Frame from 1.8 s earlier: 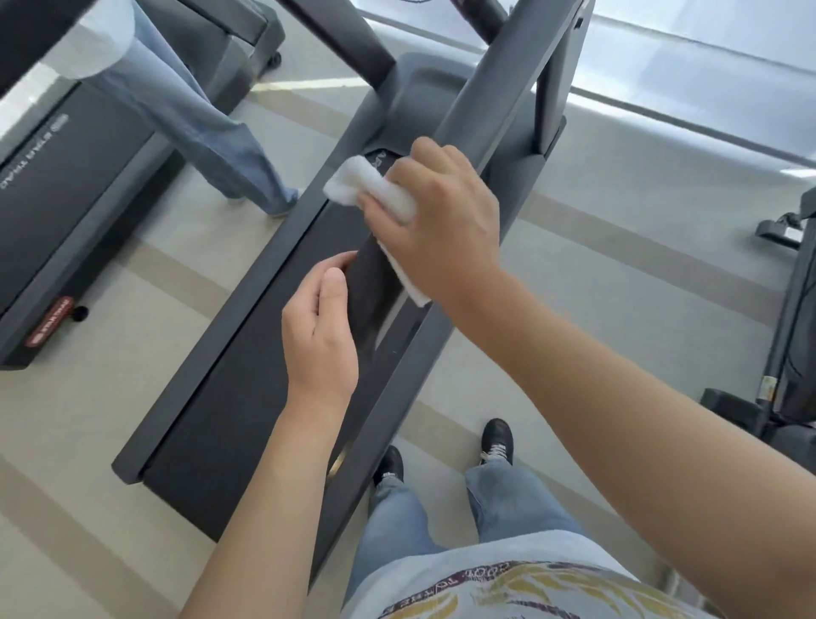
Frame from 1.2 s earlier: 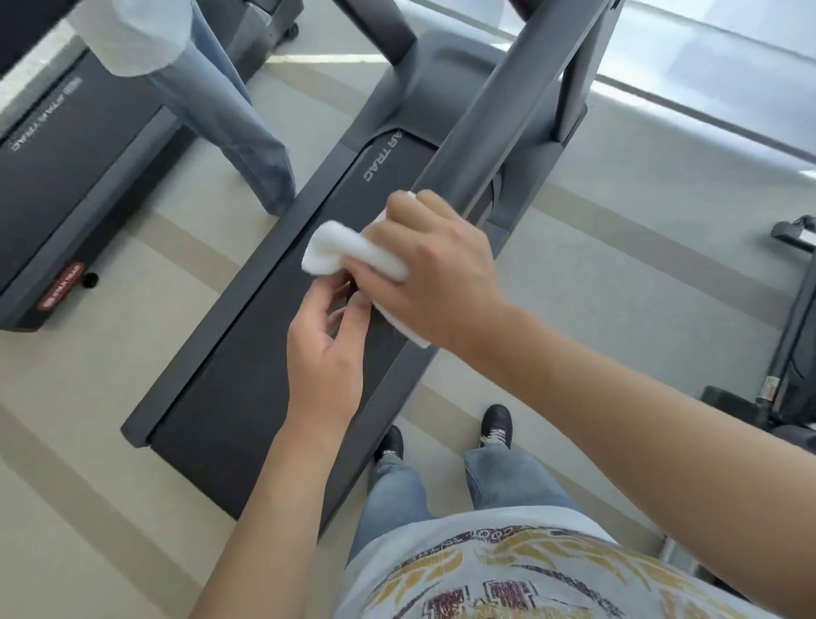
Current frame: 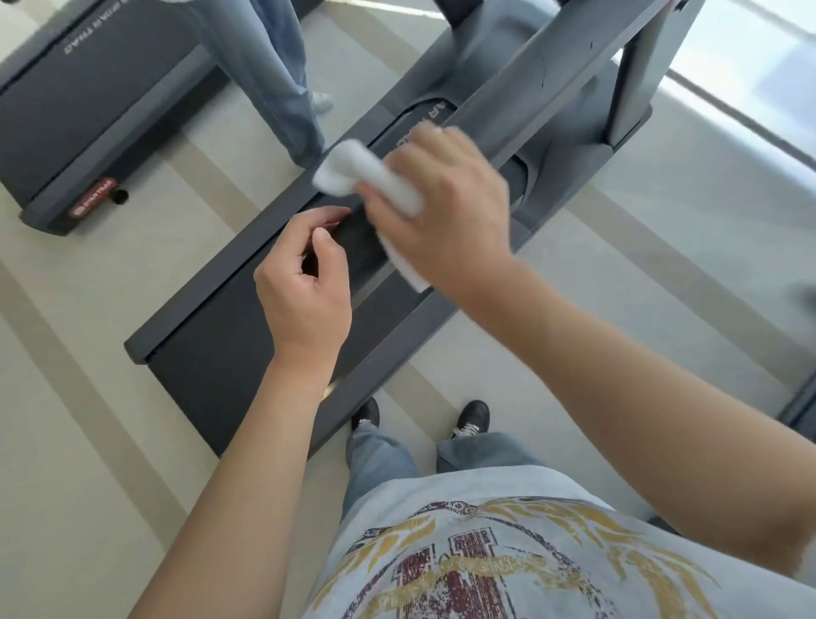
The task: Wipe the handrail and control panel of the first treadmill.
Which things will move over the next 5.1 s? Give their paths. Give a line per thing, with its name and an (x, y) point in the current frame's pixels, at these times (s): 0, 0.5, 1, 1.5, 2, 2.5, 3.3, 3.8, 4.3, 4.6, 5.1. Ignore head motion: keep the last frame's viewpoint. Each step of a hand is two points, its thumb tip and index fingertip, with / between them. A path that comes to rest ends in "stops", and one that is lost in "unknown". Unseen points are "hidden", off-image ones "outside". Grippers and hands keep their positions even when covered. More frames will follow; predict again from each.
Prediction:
white cleaning cloth: (380, 185) (395, 154) (441, 113) (313, 219) (292, 260) (307, 254) (316, 208) (317, 205) (377, 147) (440, 83) (410, 117)
left hand: (313, 235)/(341, 221) (312, 238)/(336, 227) (324, 239)/(341, 229) (313, 307)/(308, 270) (302, 322)/(299, 290) (300, 319)/(302, 290) (308, 305)/(303, 277) (314, 245)/(330, 232) (370, 191)/(379, 193) (363, 186)/(380, 179) (354, 185)/(379, 194)
right hand: (371, 178)/(397, 181) (389, 155)/(418, 168) (426, 107)/(451, 122) (297, 217)/(337, 224) (296, 258)/(316, 241) (304, 255)/(330, 232) (299, 200)/(335, 209) (309, 198)/(347, 212) (375, 130)/(408, 160) (441, 61)/(472, 91) (411, 97)/(444, 118)

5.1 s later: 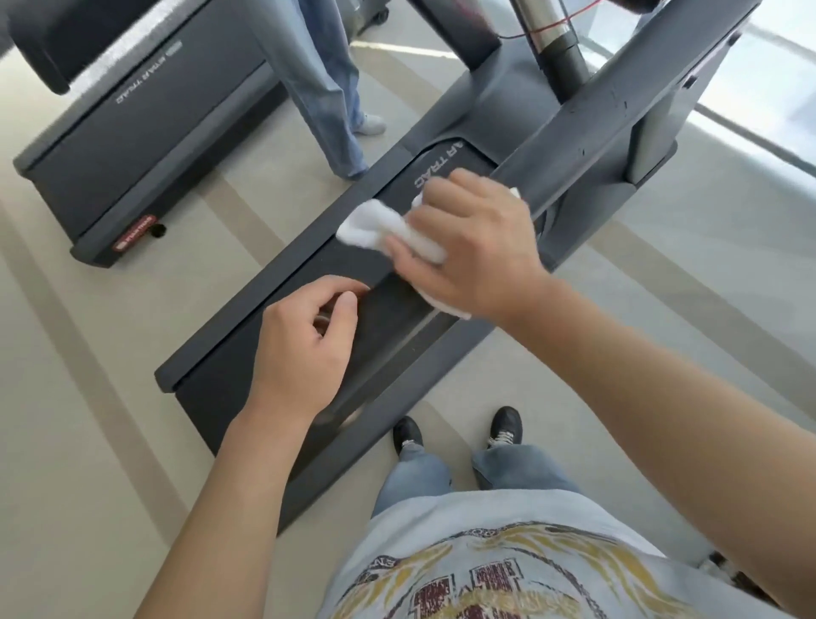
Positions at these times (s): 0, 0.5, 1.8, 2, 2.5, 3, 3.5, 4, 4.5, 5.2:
white cleaning cloth: (398, 232) (380, 252) (452, 203) (413, 291) (454, 305) (472, 291) (491, 267) (486, 231) (375, 273) (387, 240)
left hand: (344, 292)/(369, 298) (337, 293)/(363, 316) (385, 330)/(393, 280) (373, 330)/(390, 290) (372, 318)/(397, 282) (375, 320)/(398, 282) (372, 317)/(394, 275) (364, 311)/(390, 274) (311, 328)/(346, 326) (285, 366)/(321, 348)
right hand: (397, 218)/(432, 229) (376, 238)/(418, 250) (455, 205)/(470, 227) (410, 294)/(425, 308) (457, 296)/(449, 317) (480, 291)/(463, 312) (493, 273)/(477, 294) (482, 226)/(493, 250) (361, 269)/(390, 270) (374, 231)/(411, 250)

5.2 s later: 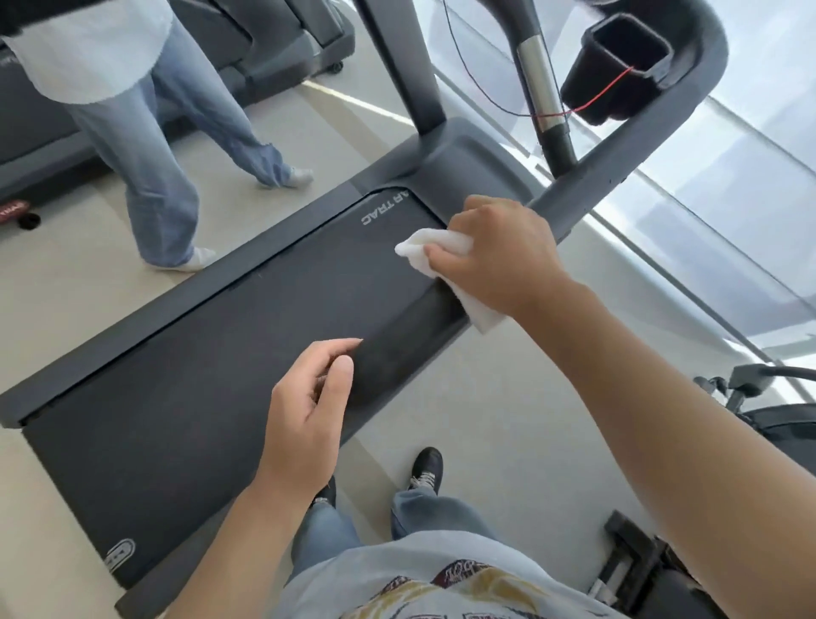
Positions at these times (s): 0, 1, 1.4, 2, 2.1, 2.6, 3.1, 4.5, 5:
white cleaning cloth: (444, 250) (291, 391) (384, 291) (435, 255) (416, 276) (481, 218) (340, 371) (348, 341) (420, 292)
left hand: (341, 359)/(367, 346) (344, 419)/(310, 345) (340, 344)/(361, 339) (364, 334)/(390, 326) (359, 331)/(385, 328) (345, 340)/(373, 337) (314, 316)/(355, 315) (328, 351)/(344, 365) (394, 319)/(403, 333)
right hand: (432, 241)/(465, 262) (289, 404)/(323, 393) (372, 286)/(413, 303) (427, 238)/(462, 264) (397, 266)/(429, 289) (476, 206)/(515, 234) (317, 364)/(342, 364) (342, 326)/(382, 341) (403, 287)/(438, 303)

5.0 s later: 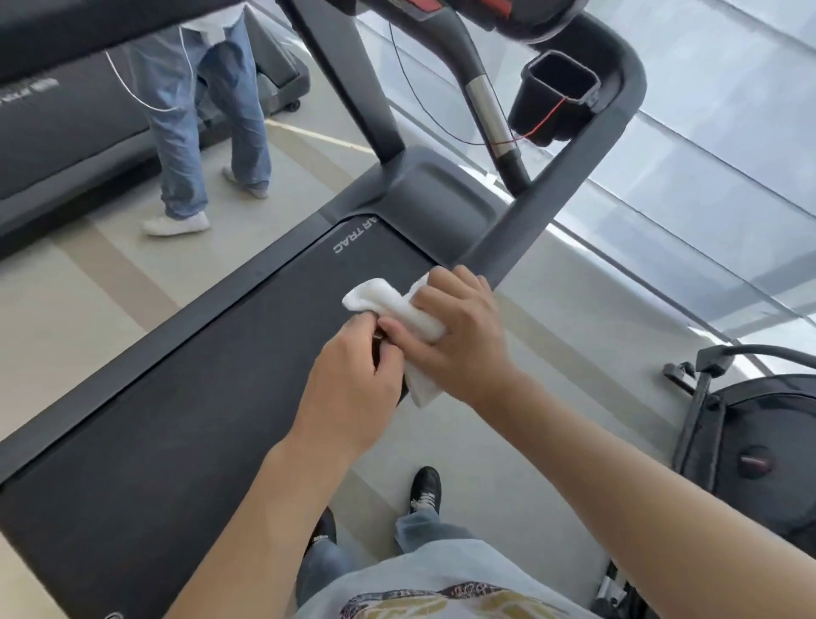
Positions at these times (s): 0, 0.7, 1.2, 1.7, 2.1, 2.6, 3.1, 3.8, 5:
white cleaning cloth: (405, 314) (439, 272) (500, 208) (454, 262) (509, 203) (488, 236) (501, 212) (516, 200) (419, 289)
left hand: (384, 342)/(394, 354) (420, 307)/(425, 320) (431, 295)/(424, 314) (447, 284)/(447, 307) (472, 237)/(471, 260) (465, 248)/(478, 273) (471, 240)/(474, 272) (477, 239)/(473, 276) (390, 350)/(380, 336)
right hand: (389, 311)/(423, 323) (436, 260)/(462, 284) (502, 196)/(528, 223) (453, 247)/(476, 263) (511, 190)/(528, 210) (482, 224)/(503, 234) (495, 205)/(518, 215) (509, 190)/(532, 201) (409, 284)/(446, 293)

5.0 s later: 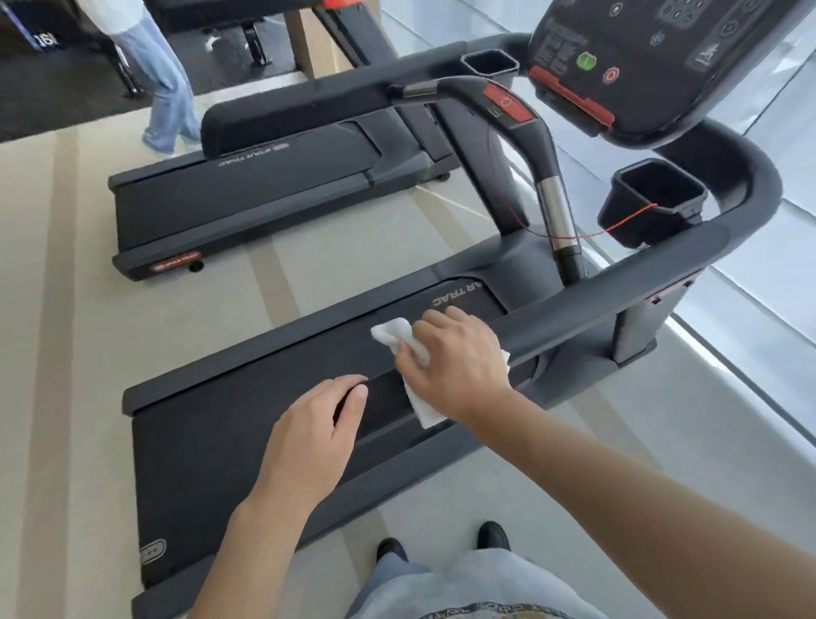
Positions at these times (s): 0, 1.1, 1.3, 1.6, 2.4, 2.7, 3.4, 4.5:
white cleaning cloth: (411, 347) (424, 352) (497, 323) (591, 274) (484, 323) (492, 320) (662, 243) (724, 210)
left hand: (356, 389)/(366, 377) (409, 371)/(409, 376) (461, 349)/(446, 347) (522, 316)/(501, 326) (456, 364)/(441, 345) (477, 350)/(454, 341) (604, 278)/(592, 276) (658, 239)/(644, 256)
right hand: (405, 341)/(432, 359) (415, 353)/(454, 354) (486, 316)/(522, 325) (583, 265)/(618, 274) (480, 316)/(506, 330) (492, 311)/(517, 323) (663, 230)/(689, 246) (726, 201)/(749, 212)

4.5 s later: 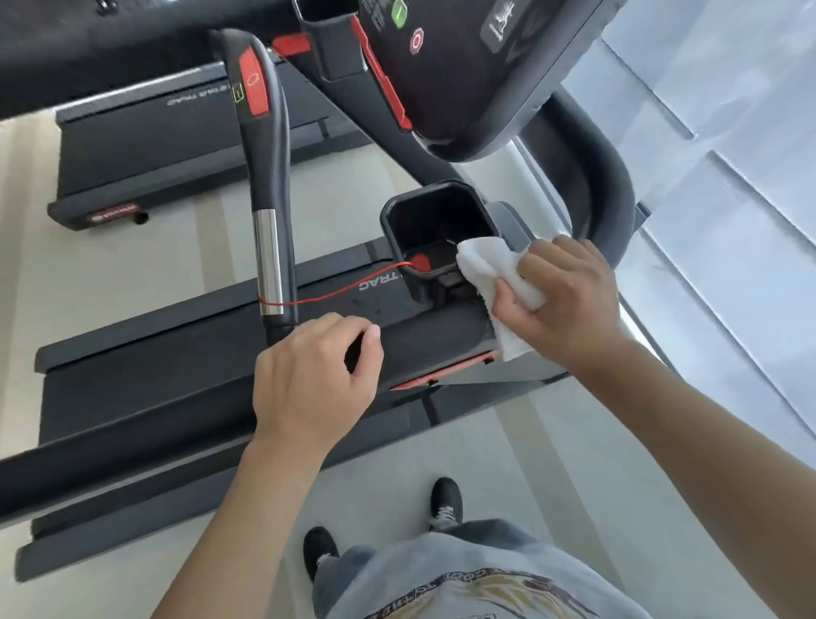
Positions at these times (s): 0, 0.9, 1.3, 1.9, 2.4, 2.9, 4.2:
white cleaning cloth: (502, 279) (517, 267) (366, 321) (311, 307) (247, 247) (237, 151) (293, 256)
left hand: (363, 325)/(367, 339) (361, 324)/(368, 338) (318, 354)/(332, 339) (229, 314)/(254, 306) (234, 293)/(242, 269) (258, 305)/(252, 258) (280, 332)/(279, 272)
right hand: (506, 266)/(537, 288) (515, 260)/(546, 288) (366, 316)/(396, 330) (312, 299)/(337, 323) (240, 244)/(263, 241) (228, 146)/(245, 139) (279, 260)/(302, 261)

